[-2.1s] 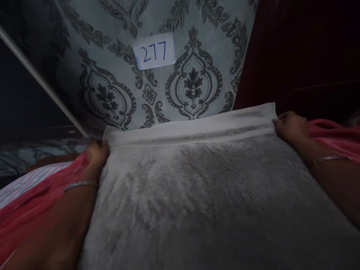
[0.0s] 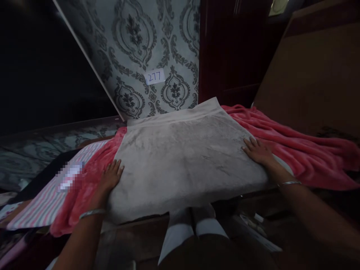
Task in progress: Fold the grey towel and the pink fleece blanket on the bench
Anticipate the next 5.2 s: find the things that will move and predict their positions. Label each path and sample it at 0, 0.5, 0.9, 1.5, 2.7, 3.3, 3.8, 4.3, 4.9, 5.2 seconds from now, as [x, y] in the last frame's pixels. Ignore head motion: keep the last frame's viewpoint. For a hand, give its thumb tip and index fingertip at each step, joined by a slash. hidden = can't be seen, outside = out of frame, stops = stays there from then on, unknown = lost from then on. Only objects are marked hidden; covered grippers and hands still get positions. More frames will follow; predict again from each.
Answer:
grey towel: [183, 159] [183, 159] [177, 162] [176, 162] [185, 161] [187, 162] [190, 162] [184, 166] [188, 162] [186, 163]
left hand: [121, 167]/[120, 161] [117, 174]/[114, 169] [115, 173]/[114, 168] [133, 154]/[135, 151] [142, 149]/[143, 148] [156, 152]/[154, 141] [150, 142]/[150, 144] [150, 145]/[151, 146] [152, 148]/[154, 148] [142, 153]/[145, 151]
right hand: [243, 146]/[244, 140] [249, 152]/[250, 146] [249, 152]/[250, 144] [233, 143]/[228, 136] [247, 125]/[245, 125] unknown

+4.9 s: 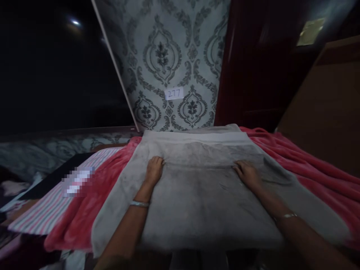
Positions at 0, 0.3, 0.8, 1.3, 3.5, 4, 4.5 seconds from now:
grey towel: [200, 184] [198, 185] [197, 184] [196, 191] [178, 191] [173, 159] [195, 166]
left hand: [163, 162]/[164, 163] [152, 166]/[155, 164] [141, 159]/[144, 159] [123, 169]/[125, 169] unknown
right hand: [232, 165]/[232, 165] [232, 165]/[232, 166] [240, 169]/[239, 167] [291, 177]/[286, 172] [327, 178]/[313, 174] outside [313, 86]/[313, 91]

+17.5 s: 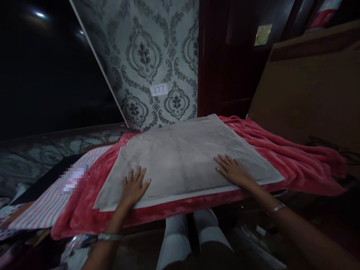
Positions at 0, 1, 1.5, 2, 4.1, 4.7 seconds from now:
grey towel: [183, 159] [183, 159] [183, 159] [183, 159] hidden [187, 166]
left hand: [146, 181]/[144, 170] [149, 149]/[147, 146] unknown
right hand: [217, 168]/[214, 159] [197, 147]/[196, 141] [195, 145]/[195, 139] [196, 141]/[195, 135] unknown

